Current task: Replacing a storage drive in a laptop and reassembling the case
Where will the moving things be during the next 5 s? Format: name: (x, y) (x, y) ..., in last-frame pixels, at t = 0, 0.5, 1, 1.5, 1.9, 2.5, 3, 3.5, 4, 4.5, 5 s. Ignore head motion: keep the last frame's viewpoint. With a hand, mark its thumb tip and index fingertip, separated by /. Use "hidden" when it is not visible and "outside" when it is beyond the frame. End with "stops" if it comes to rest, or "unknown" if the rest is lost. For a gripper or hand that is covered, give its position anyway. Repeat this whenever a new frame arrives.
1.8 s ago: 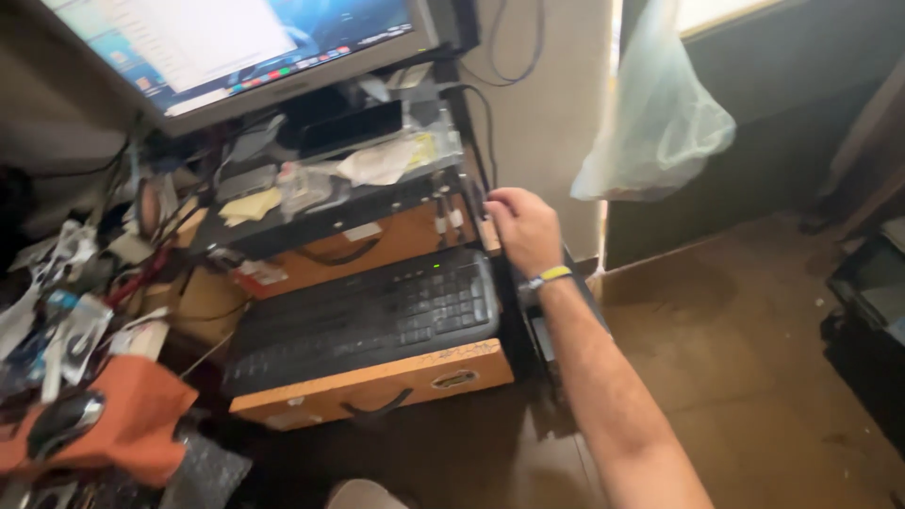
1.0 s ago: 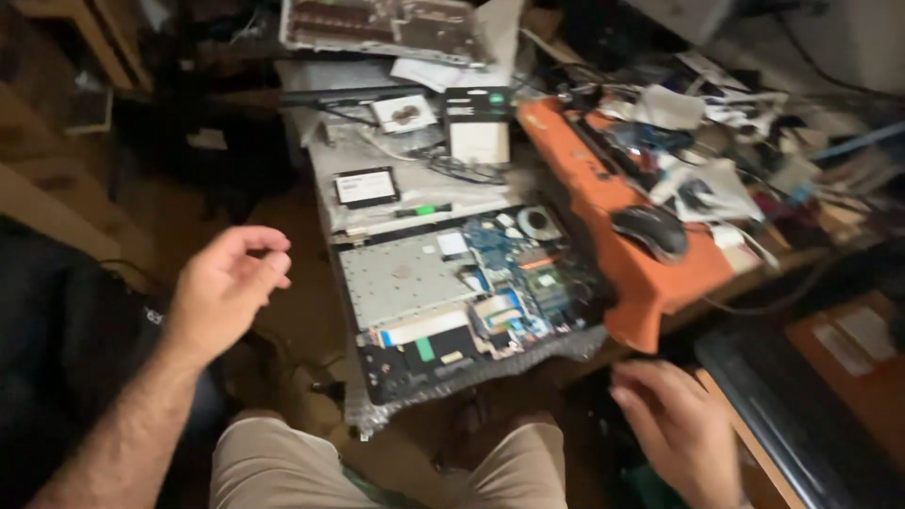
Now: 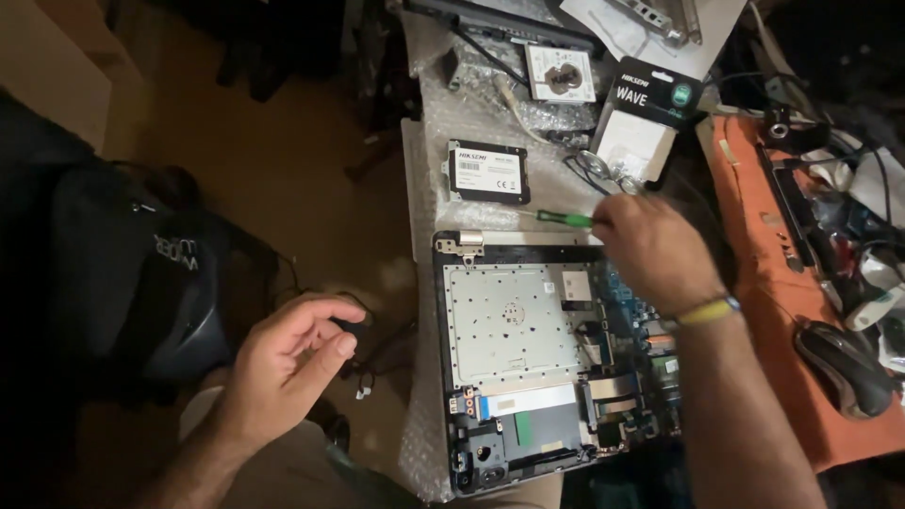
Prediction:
green and black screwdriver: (577, 221) (632, 368) (623, 361) (655, 392) (654, 408) (650, 414) (655, 424) (666, 446) (700, 443) (693, 437) (689, 435)
left hand: (349, 340)/(357, 317) (365, 339)/(374, 318) (395, 344)/(402, 321) (510, 364)/(516, 335) (540, 391)/(548, 372) (543, 393)/(532, 381) (547, 401)/(548, 387) (565, 415)/(569, 403) (438, 202)/(453, 149) (450, 205)/(461, 139) (457, 201)/(459, 122)
right hand: (596, 229)/(599, 225) (664, 378)/(660, 364) (648, 366)/(652, 354) (694, 409)/(685, 391) (701, 432)/(688, 409) (697, 440)/(685, 415) (706, 454)/(690, 427) (679, 468)/(673, 440) (717, 464)/(701, 439) (713, 459)/(694, 430) (706, 452)/(693, 430)

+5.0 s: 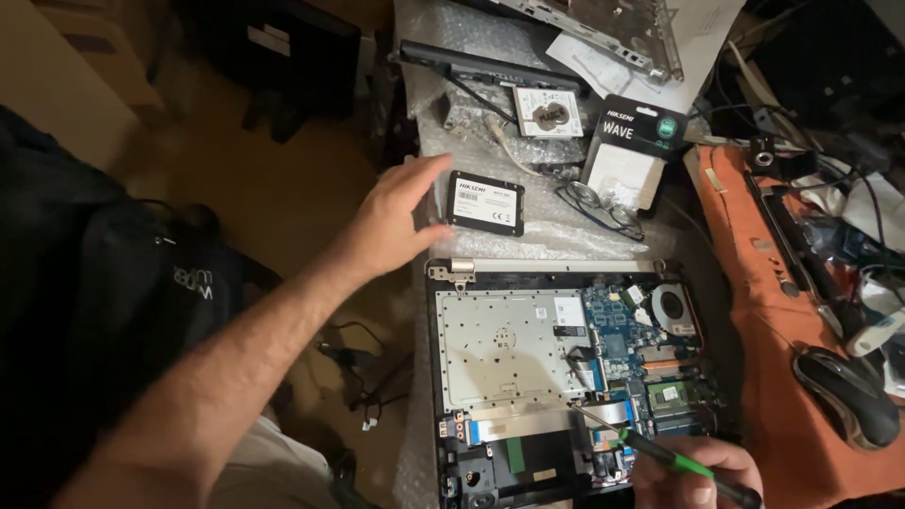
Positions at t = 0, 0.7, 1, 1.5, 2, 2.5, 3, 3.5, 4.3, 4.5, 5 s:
green and black screwdriver: (692, 467) (688, 471) (693, 477) (690, 475) (714, 471) (669, 351) (663, 312) (630, 272) (623, 264) (618, 264) (626, 248)
black Hiksemi SSD with white label: (485, 204) (487, 206) (489, 204) (491, 207) (497, 214) (513, 236) (536, 237) stops
left hand: (452, 233)/(452, 161) (452, 240)/(485, 162) (456, 236)/(476, 151) (455, 237)/(465, 190) (464, 250)/(497, 180) (467, 254)/(588, 176) (485, 251)/(604, 174) (497, 245)/(599, 172) (494, 241)/(596, 181) (496, 234)/(597, 183) (497, 231)/(584, 195)
right hand: (704, 483)/(692, 459) (698, 487)/(689, 468) (702, 494)/(688, 470) (699, 489)/(689, 466) (719, 487)/(713, 463) (667, 365)/(677, 350) (654, 320)/(669, 308) (621, 280)/(636, 269) (614, 270)/(628, 261) (608, 272)/(625, 259) (613, 256)/(650, 237)

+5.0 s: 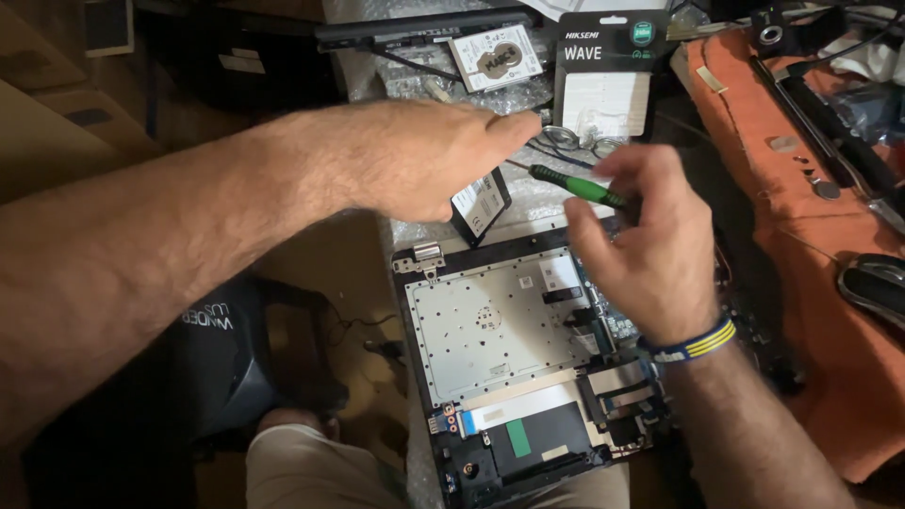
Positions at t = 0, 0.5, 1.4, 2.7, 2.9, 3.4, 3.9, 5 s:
green and black screwdriver: (584, 188) (569, 182) (586, 180) (587, 157) (592, 153) (582, 360) (574, 359) (639, 387)
black Hiksemi SSD with white label: (477, 199) (478, 203) (480, 202) (473, 177) (477, 164) (454, 178) (455, 173) (429, 186)
left hand: (435, 204)/(524, 139) (433, 203)/(507, 161) (431, 197)/(496, 171) (430, 185)/(508, 124) (436, 183)/(508, 99) (445, 219)/(426, 135) (448, 219)/(437, 146) (491, 332)/(475, 302)
right hand: (569, 200)/(610, 168) (566, 183)/(596, 188) (571, 180)/(593, 176) (563, 165)/(594, 164) (581, 164)/(601, 163) (583, 377)/(580, 343) (577, 371)/(572, 343) (635, 398)/(631, 373)

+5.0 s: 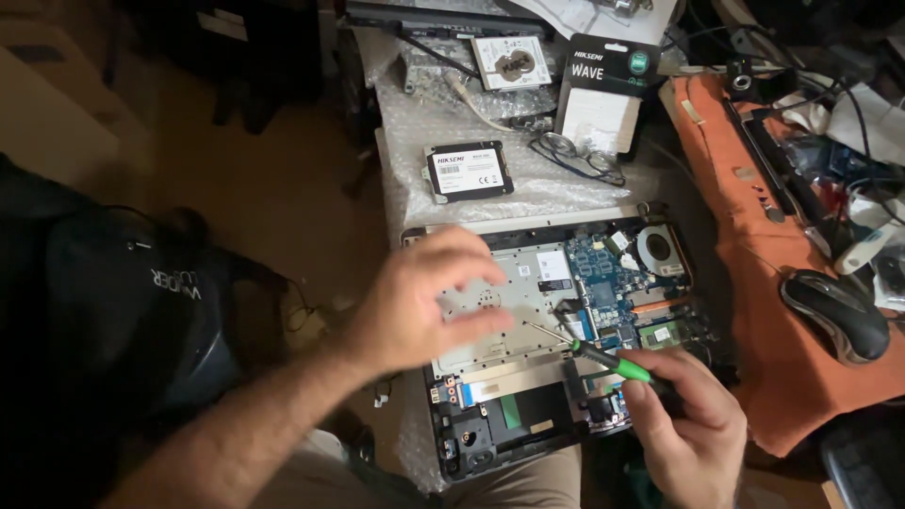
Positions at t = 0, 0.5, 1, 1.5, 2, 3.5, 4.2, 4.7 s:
green and black screwdriver: (632, 370) (632, 370) (630, 377) (667, 355) (621, 259) (671, 262) (680, 270) (677, 250)
black Hiksemi SSD with white label: (468, 171) (468, 171) (468, 171) (468, 171) (466, 167) (550, 232) (549, 244) (550, 226)
left hand: (513, 312)/(500, 284) (538, 338)/(529, 311) (537, 338)/(534, 324) (455, 222)/(458, 159) (445, 207)/(455, 123) (504, 178)/(539, 103) (513, 188)/(543, 109) (527, 202)/(540, 99)
right hand: (629, 380)/(624, 359) (631, 380)/(625, 357) (627, 387)/(625, 363) (655, 364)/(663, 343) (613, 273)/(621, 253) (659, 277)/(682, 245) (665, 280)/(689, 248) (687, 278)/(698, 250)

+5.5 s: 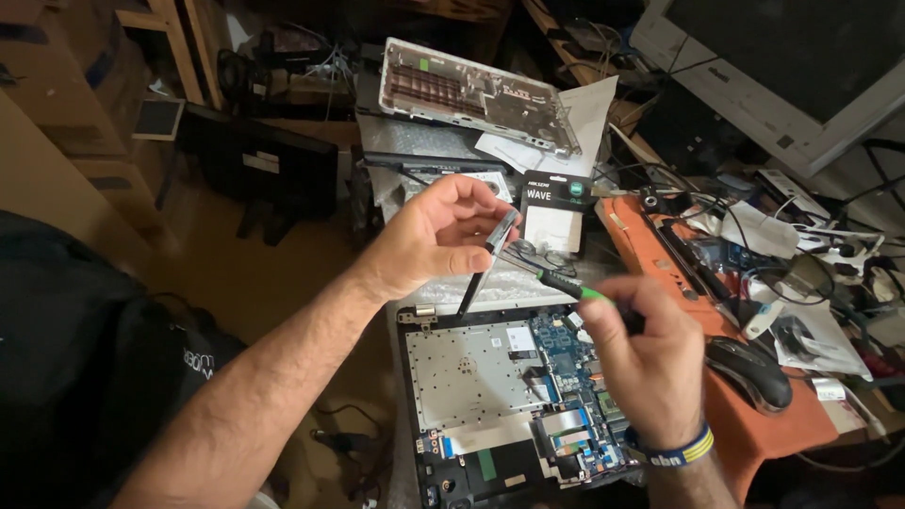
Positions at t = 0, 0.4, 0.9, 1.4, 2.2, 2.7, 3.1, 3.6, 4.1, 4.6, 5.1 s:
green and black screwdriver: (591, 296) (590, 297) (612, 293) (615, 281) (695, 308) (717, 502) (538, 394) (524, 368) (540, 349) (519, 286) (505, 276)
black Hiksemi SSD with white label: (486, 262) (488, 262) (497, 258) (504, 246) (480, 246) (367, 355) (332, 408) (338, 393) (329, 397) (318, 400) (324, 390)
left hand: (490, 264)/(493, 208) (494, 264)/(493, 203) (503, 264)/(501, 196) (513, 247)/(525, 193) (474, 239)/(481, 191) (342, 373)/(341, 318) (291, 436)/(297, 381) (301, 440)/(289, 394) (289, 444)/(281, 397) (277, 448)/(269, 405) (284, 434)/(278, 397)
right hand: (592, 305)/(601, 305) (591, 301)/(599, 304) (595, 296)/(612, 289) (614, 284)/(623, 295) (693, 308)/(707, 312) (764, 494)/(723, 481) (527, 406)/(521, 389) (528, 372)/(534, 363) (550, 353)/(553, 342) (522, 292)/(528, 288) (510, 285)/(515, 280)

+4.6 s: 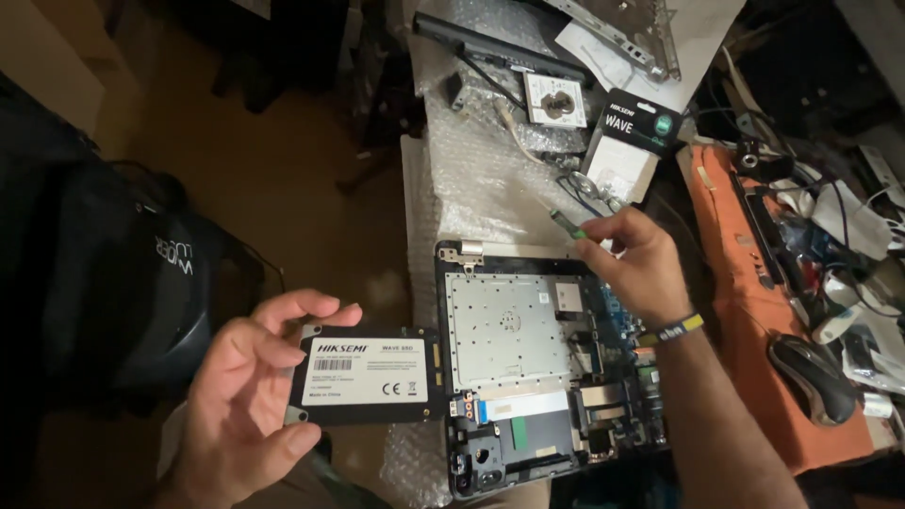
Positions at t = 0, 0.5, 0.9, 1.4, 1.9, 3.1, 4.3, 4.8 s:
green and black screwdriver: (583, 236) (560, 217) stops
black Hiksemi SSD with white label: (365, 373) (370, 359) (426, 375) (535, 493) outside (569, 433) (559, 430) (551, 430)
left hand: (308, 430)/(294, 366) (316, 409)/(306, 355) (378, 432)/(359, 374) outside/(485, 487) outside/(522, 497) (552, 473)/(547, 418) (537, 477)/(546, 424) (488, 416)/(495, 381)
right hand: (581, 242)/(591, 239) (561, 228)/(570, 224) (579, 240)/(589, 220) outside/(553, 440) outside/(564, 479) outside/(641, 503) outside/(609, 482) (564, 486)/(603, 459)

